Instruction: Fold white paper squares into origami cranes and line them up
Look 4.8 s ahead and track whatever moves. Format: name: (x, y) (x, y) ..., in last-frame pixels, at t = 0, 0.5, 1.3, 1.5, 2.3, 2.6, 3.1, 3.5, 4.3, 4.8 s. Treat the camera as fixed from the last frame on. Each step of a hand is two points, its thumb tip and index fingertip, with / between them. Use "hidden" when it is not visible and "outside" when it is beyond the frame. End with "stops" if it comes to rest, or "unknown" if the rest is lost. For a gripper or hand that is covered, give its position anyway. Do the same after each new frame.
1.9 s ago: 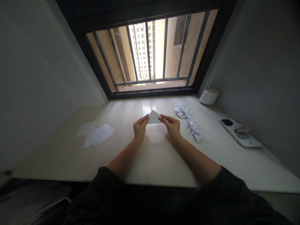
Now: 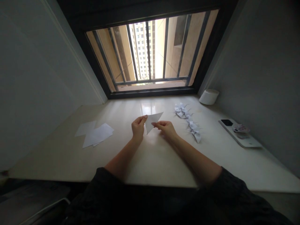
white paper square: (151, 121) (153, 121) (156, 116) (156, 116) (155, 116) (155, 113) (152, 112) (152, 113) (154, 113) (155, 113)
left hand: (147, 116)/(147, 117) (150, 117)/(149, 115) (155, 122)/(153, 125) (154, 121)/(153, 125) (153, 121)/(151, 125) (150, 119)/(148, 116) (153, 121)/(154, 121) (152, 120)/(153, 121) (144, 115)/(144, 118) (146, 116)/(147, 119)
right hand: (154, 123)/(154, 127) (155, 122)/(157, 127) (167, 114)/(166, 116) (167, 114)/(167, 117) (165, 114)/(164, 119) (163, 116)/(162, 118) (157, 120)/(157, 123) (156, 122)/(157, 126) (160, 118)/(160, 122) (165, 115)/(163, 119)

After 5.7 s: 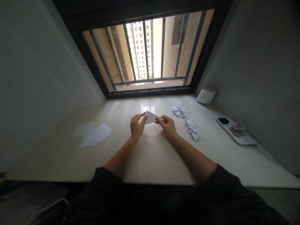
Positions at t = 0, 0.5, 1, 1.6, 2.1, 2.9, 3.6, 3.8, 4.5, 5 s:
left hand: (147, 117)/(146, 113) (146, 117)/(144, 118) (148, 118)/(148, 119) (141, 115)/(140, 118) (141, 114)/(142, 118) (143, 115)/(141, 116) (143, 115)/(142, 113) (145, 116)/(144, 112) (149, 118)/(146, 113) (149, 118)/(147, 115)
right hand: (158, 118)/(158, 121) (154, 123)/(156, 114) (152, 125)/(153, 118) (162, 114)/(162, 118) (164, 113)/(163, 117) (162, 114)/(164, 117) (162, 115)/(164, 118) (159, 117)/(162, 120) (157, 119)/(157, 115) (157, 119)/(157, 116)

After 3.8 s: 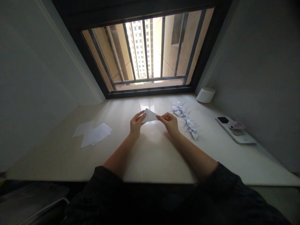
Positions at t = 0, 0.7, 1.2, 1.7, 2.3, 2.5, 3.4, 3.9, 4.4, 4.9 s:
white paper square: (150, 116) (151, 118) (151, 120) (152, 118) (154, 120) (154, 120) (149, 119) (153, 116) (153, 117) (151, 117)
left hand: (145, 115)/(144, 111) (149, 118)/(146, 113) (148, 118)/(147, 114) (148, 118)/(146, 115) (150, 118)/(150, 116) (151, 118)/(150, 117) (145, 116)/(146, 117) (152, 120)/(152, 121) (154, 121)/(154, 122) (149, 120)/(147, 123)
right hand: (159, 116)/(162, 119) (157, 118)/(157, 114) (157, 118)/(157, 115) (155, 119)/(155, 117) (154, 120)/(154, 122) (154, 120)/(154, 122) (152, 122)/(153, 125) (155, 120)/(157, 124) (160, 115)/(161, 120) (157, 118)/(159, 121)

